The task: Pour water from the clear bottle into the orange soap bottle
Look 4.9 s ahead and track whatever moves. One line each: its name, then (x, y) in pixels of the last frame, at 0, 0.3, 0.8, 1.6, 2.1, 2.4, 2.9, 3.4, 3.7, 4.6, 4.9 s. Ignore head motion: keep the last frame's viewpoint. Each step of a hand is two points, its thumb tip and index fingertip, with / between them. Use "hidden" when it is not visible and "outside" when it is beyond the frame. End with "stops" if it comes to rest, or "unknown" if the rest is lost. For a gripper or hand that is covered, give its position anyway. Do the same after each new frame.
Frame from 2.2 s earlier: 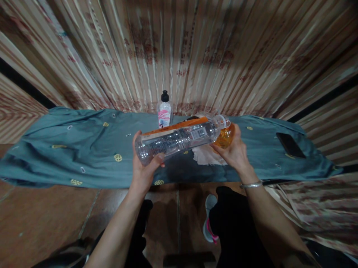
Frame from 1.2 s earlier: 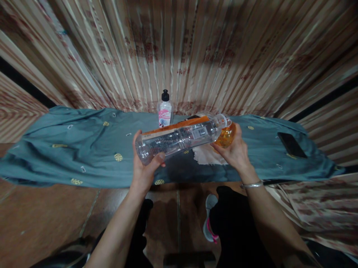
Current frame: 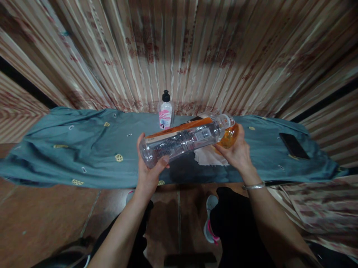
left hand: (168, 154)/(146, 133) (168, 155)/(147, 133) (169, 156)/(148, 133) (171, 155)/(148, 132) (171, 155)/(149, 132) (171, 155)/(149, 133) (171, 154)/(149, 132) (171, 154)/(148, 130) (171, 155)/(145, 131) (169, 155)/(138, 128) (169, 155)/(138, 129)

